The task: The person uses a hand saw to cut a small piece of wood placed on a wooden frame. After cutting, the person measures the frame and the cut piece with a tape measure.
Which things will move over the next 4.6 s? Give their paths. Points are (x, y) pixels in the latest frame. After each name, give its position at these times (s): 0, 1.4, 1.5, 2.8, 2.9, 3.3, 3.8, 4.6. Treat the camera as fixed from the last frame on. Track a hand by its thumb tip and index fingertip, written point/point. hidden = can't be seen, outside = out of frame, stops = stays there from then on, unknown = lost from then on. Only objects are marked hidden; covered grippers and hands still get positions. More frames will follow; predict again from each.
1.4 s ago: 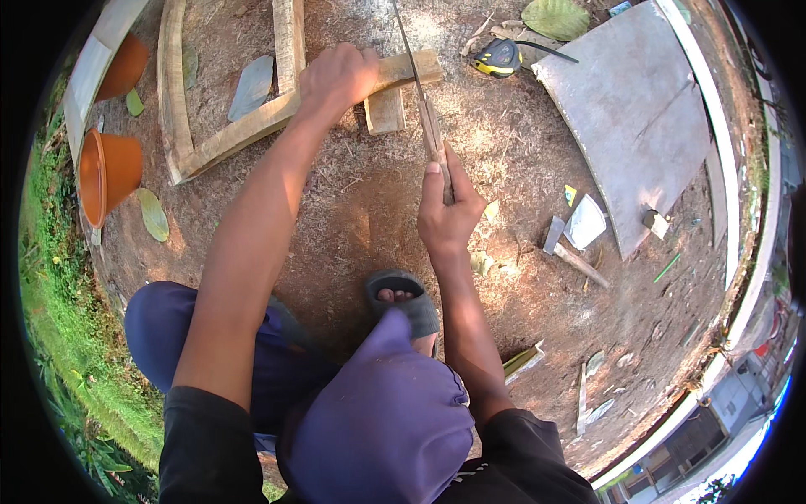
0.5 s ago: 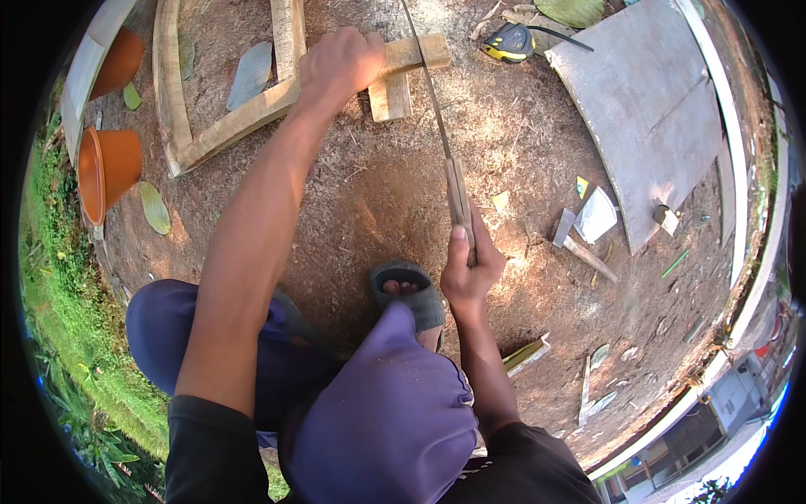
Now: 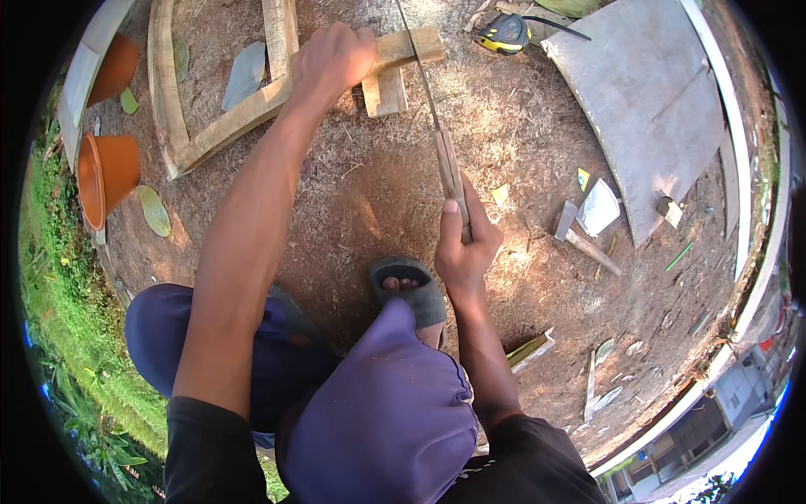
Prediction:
hand saw with wooden handle: (432, 107) (435, 115) (431, 88) (451, 173) (437, 117) (452, 174) (455, 175) (444, 167)
left hand: (361, 36)/(351, 66) (364, 32)/(352, 42) (366, 25)/(352, 34) (359, 45)/(349, 77) (363, 37)/(352, 67) (362, 46)/(355, 79) (364, 44)/(354, 76) (355, 41)/(345, 70)
right hand: (451, 210)/(466, 181) (455, 211)/(466, 182) (444, 167)/(456, 140) (476, 298)/(485, 268) (458, 209)/(467, 181) (475, 298)/(484, 270) (475, 296)/(484, 268) (470, 277)/(481, 249)

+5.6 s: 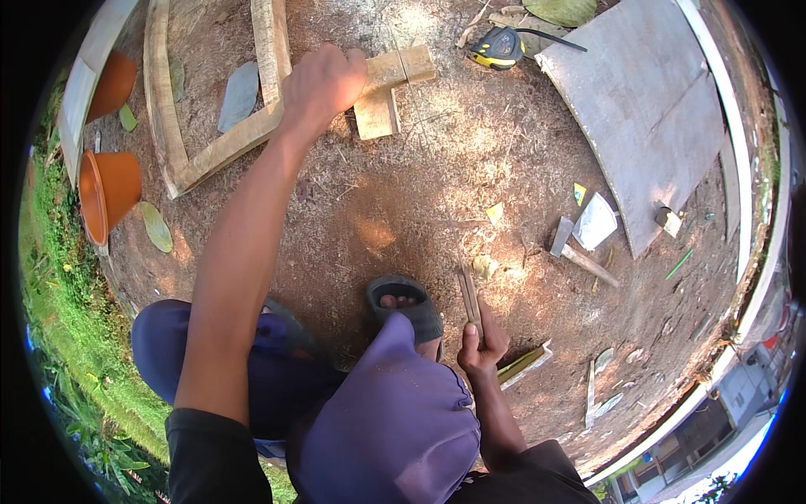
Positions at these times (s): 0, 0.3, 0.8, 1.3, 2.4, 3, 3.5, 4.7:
hand saw with wooden handle: (443, 208) (418, 101) (422, 105) (419, 114) (445, 194) (450, 220) (499, 227) (499, 213)
left hand: (349, 58)/(339, 89) (352, 46)/(342, 76) (354, 54)/(344, 82) (351, 54)/(341, 84) (350, 60)/(342, 87) (350, 53)/(341, 85) (351, 48)/(337, 77) (270, 244)/(259, 206)
right hand: (467, 321)/(479, 292) (442, 194)/(450, 166) (434, 192)/(450, 161) (439, 194)/(454, 163) (468, 303)/(481, 273) (472, 325)/(483, 300) (491, 347)/(511, 326) (521, 61)/(498, 27)

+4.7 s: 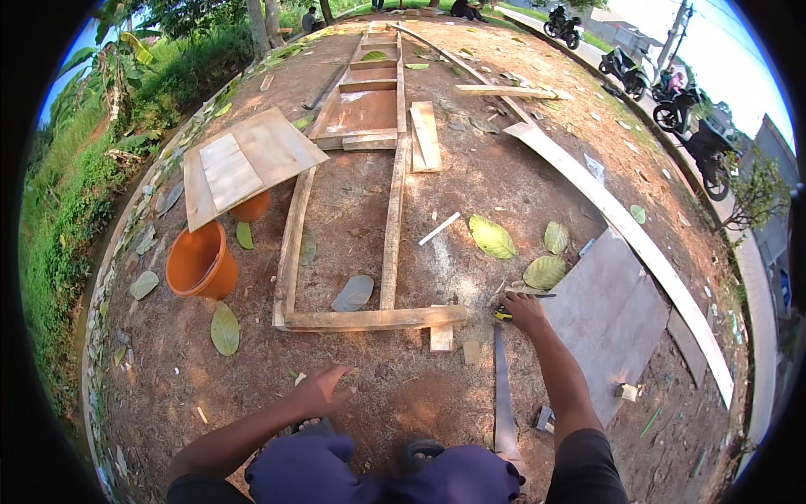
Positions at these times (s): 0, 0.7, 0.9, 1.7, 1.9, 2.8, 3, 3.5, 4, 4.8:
yellow and black tape measure: (505, 310) (401, 358) (395, 375) (508, 299) (517, 305) (520, 308) (523, 307) (488, 314) (465, 324) (500, 322)
left hand: (353, 392)/(346, 369) (391, 351)/(400, 359) (386, 371)/(391, 379) (272, 317)/(270, 323) (273, 322)/(272, 328) (267, 319)/(265, 325) (270, 319)/(268, 324) (271, 322)/(269, 331) (270, 313)/(269, 315) (342, 338)/(342, 336)
right hand: (512, 318)/(500, 296) (394, 370)/(393, 351) (379, 387)/(381, 372) (519, 307)/(528, 299) (522, 312)/(531, 305) (512, 311)/(523, 308) (516, 312)/(527, 308) (481, 319)/(489, 312) (462, 326)/(462, 319) (503, 321)/(505, 324)

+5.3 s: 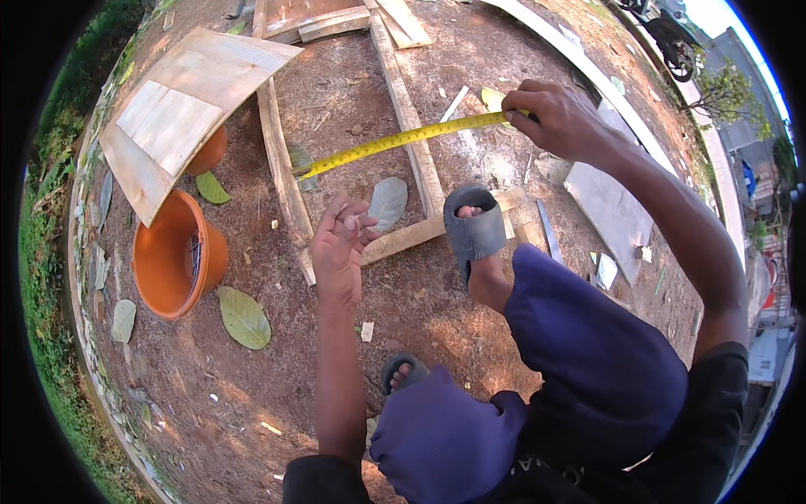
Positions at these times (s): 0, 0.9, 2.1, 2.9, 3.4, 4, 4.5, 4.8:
yellow and black tape measure: (521, 115) (555, 105) (635, 160) outside (374, 3) (376, 9) (366, 9) (367, 9)
left hand: (348, 215)/(347, 195) (331, 92)/(315, 96) (295, 153)/(265, 139) (291, 172)/(262, 166) (294, 182)/(262, 181) stops
right hand: (509, 114)/(510, 109) (546, 102)/(547, 101) (627, 156)/(633, 150) outside (370, 5)/(375, 3) (373, 9)/(377, 7) (365, 10)/(368, 8) (364, 9)/(368, 8)

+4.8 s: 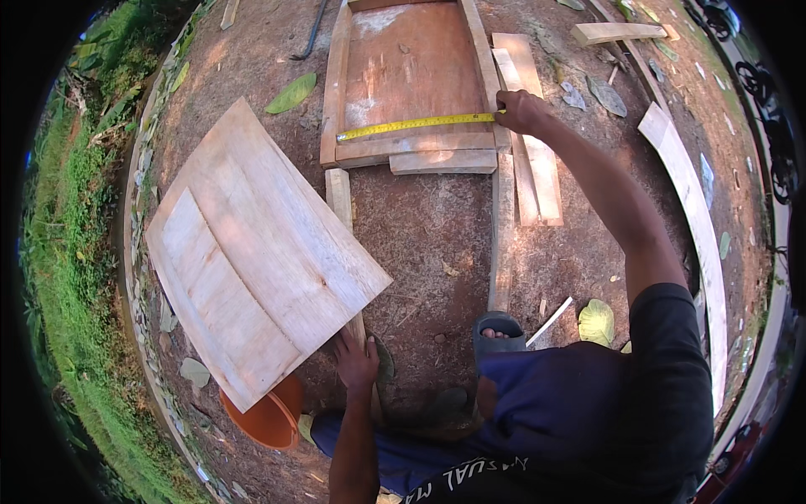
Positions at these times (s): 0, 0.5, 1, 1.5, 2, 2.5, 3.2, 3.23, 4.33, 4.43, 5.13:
yellow and black tape measure: (504, 113) (506, 124) (478, 249) (532, 230) (598, 164) (563, 137) (539, 131) (548, 126) stops
left hand: (372, 340)/(338, 325) (372, 339)/(340, 323) (409, 270)/(420, 263) (407, 242)/(421, 245) (401, 330)/(384, 313) (400, 335)/(371, 315) (387, 349)/(364, 325) (389, 346)/(366, 321) stops
right hand: (499, 116)/(504, 109) (499, 128)/(499, 120) (467, 254)/(461, 242) (519, 234)/(514, 226) (595, 166)/(593, 161) (559, 135)/(557, 132) (537, 129)/(537, 131) (542, 127)/(541, 129) (543, 119)/(542, 123) stops

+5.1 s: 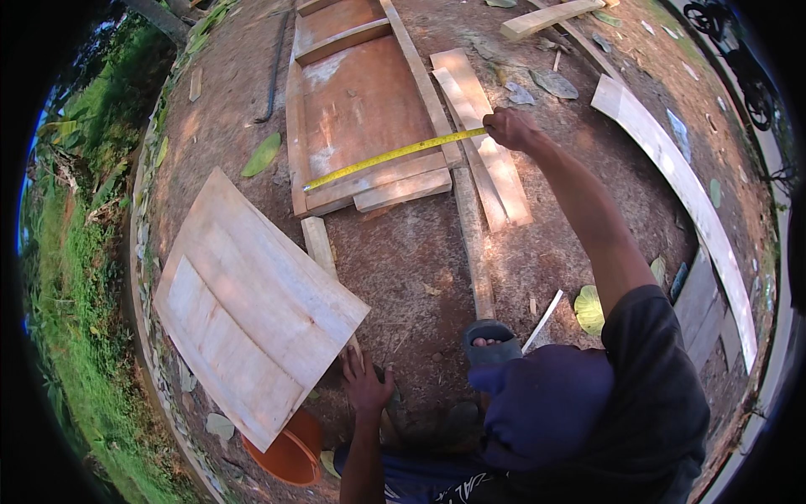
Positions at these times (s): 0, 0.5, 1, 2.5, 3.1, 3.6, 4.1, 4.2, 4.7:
yellow and black tape measure: (494, 129) (493, 128) (494, 128) (495, 129) (495, 128) (492, 128) (493, 128) (493, 126) (538, 160)
right hand: (490, 125)/(492, 129) (490, 125)/(493, 129) (490, 125)/(492, 128) (491, 125)/(493, 128) (491, 127)/(492, 126) (491, 125)/(492, 128) (490, 124)/(491, 127) (490, 124)/(492, 127) (535, 159)/(534, 159)

